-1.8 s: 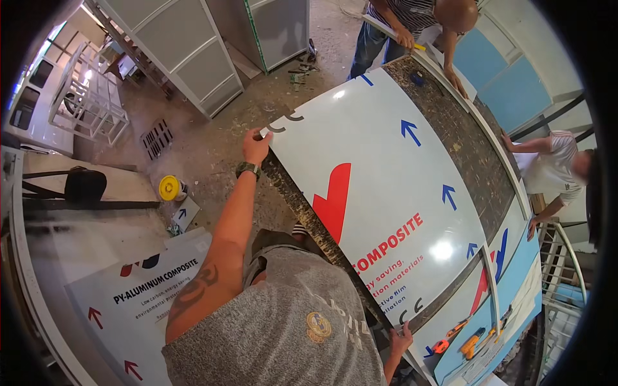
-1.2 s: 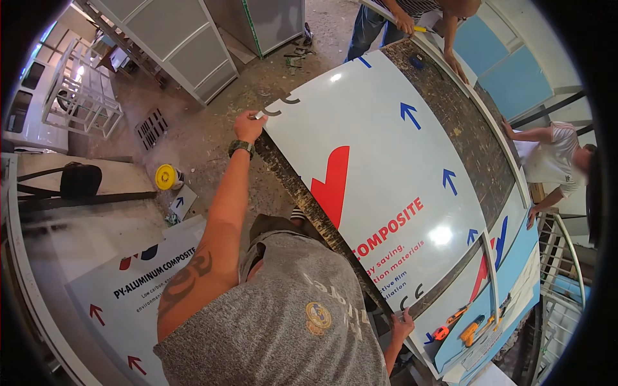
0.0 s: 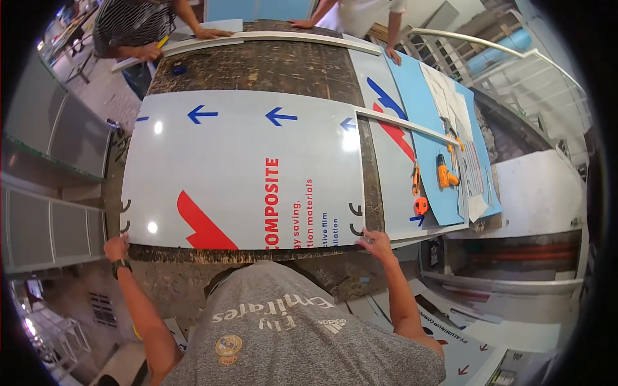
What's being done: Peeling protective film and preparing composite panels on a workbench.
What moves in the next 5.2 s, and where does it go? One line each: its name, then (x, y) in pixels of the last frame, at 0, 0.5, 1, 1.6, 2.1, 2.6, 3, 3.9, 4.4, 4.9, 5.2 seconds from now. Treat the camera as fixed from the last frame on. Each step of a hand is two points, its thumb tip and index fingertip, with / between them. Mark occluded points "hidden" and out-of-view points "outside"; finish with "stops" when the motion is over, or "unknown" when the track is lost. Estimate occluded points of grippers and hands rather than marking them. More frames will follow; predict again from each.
large white composite panel with printed protective film: (245, 166) (241, 168) (237, 168) (198, 162) (185, 164) stops
left hand: (124, 236)/(121, 247) (129, 209)/(122, 213) stops
right hand: (359, 242)/(362, 230) (364, 239)/(368, 231) (358, 220)/(360, 213) (169, 94)/(172, 87) (157, 99)/(159, 97) (157, 98)/(159, 96) (152, 100)/(151, 97) stops

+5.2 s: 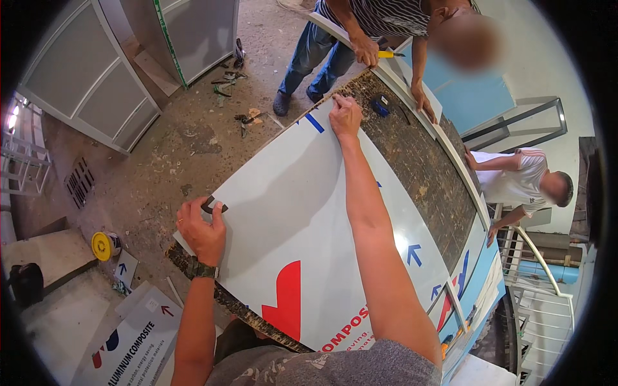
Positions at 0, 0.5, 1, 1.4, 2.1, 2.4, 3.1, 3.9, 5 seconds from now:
right hand: (336, 100)/(334, 98) (337, 100)/(334, 98) (338, 101)/(335, 97) (337, 101)/(334, 97) (335, 99)/(338, 97) (336, 103)/(338, 102) (331, 106)/(332, 101) (328, 106)/(337, 98) (316, 248)/(321, 241)

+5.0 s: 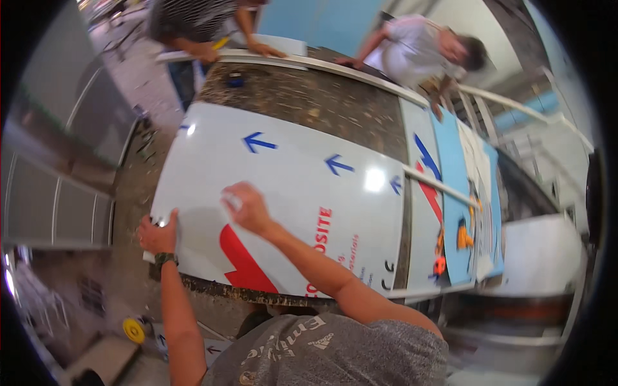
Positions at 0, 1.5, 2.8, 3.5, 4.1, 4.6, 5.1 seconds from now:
left hand: (174, 212)/(149, 217) (229, 234)/(211, 233) (227, 274)/(211, 274) (244, 286)/(230, 283) (232, 266)/(218, 267) (197, 343)/(190, 340) outside
right hand: (226, 204)/(225, 196) (291, 332)/(294, 311) (293, 349)/(292, 322) (296, 343)/(299, 314) (302, 337)/(301, 311) (362, 289)/(367, 281) (375, 277)/(385, 269)

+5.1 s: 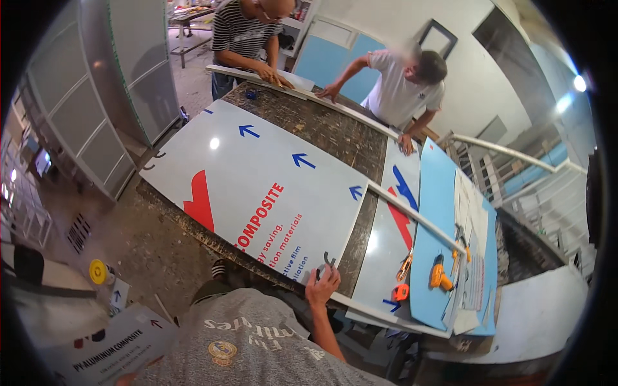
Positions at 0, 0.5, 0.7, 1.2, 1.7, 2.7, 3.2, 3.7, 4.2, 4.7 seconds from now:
left hand: (129, 334)/(138, 328) (191, 301)/(203, 296) (195, 297)/(207, 297) (195, 296)/(208, 296) (195, 290)/(209, 291) (197, 289)/(209, 290) (197, 290)/(208, 290) (197, 290)/(208, 290) (196, 287)/(207, 289) (170, 254)/(166, 257)

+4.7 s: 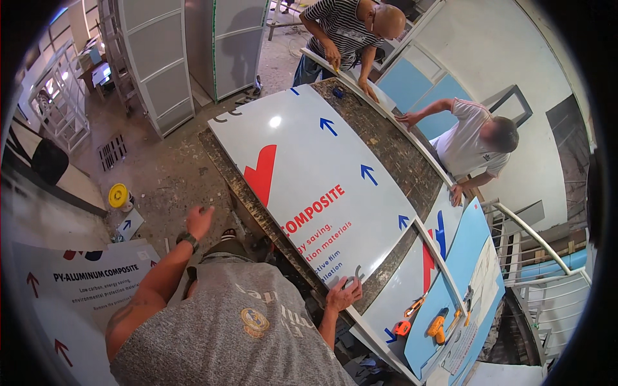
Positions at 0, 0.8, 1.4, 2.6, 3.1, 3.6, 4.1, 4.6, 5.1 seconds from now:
left hand: (210, 210)/(204, 211) (244, 120)/(240, 112) (299, 89)/(296, 86) (311, 92)/(310, 90) (314, 101)/(312, 99) (312, 101)/(313, 101) (312, 114)/(310, 115) (304, 105)/(306, 106) (256, 116)/(252, 103)
right hand: (345, 280)/(355, 278) (338, 272)/(349, 274) (280, 183)/(294, 179) (270, 137)/(291, 132) (270, 136)/(290, 133) unknown

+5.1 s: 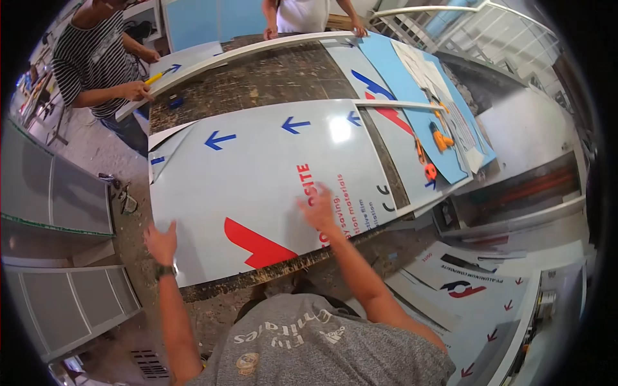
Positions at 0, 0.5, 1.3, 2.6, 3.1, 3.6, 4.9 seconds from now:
left hand: (171, 220)/(152, 217) (174, 237)/(157, 248) (179, 235)/(162, 247) (174, 277)/(171, 281) stops
right hand: (299, 201)/(308, 187) (381, 200)/(387, 199) (382, 198)/(388, 197) (388, 211)/(395, 209) stops

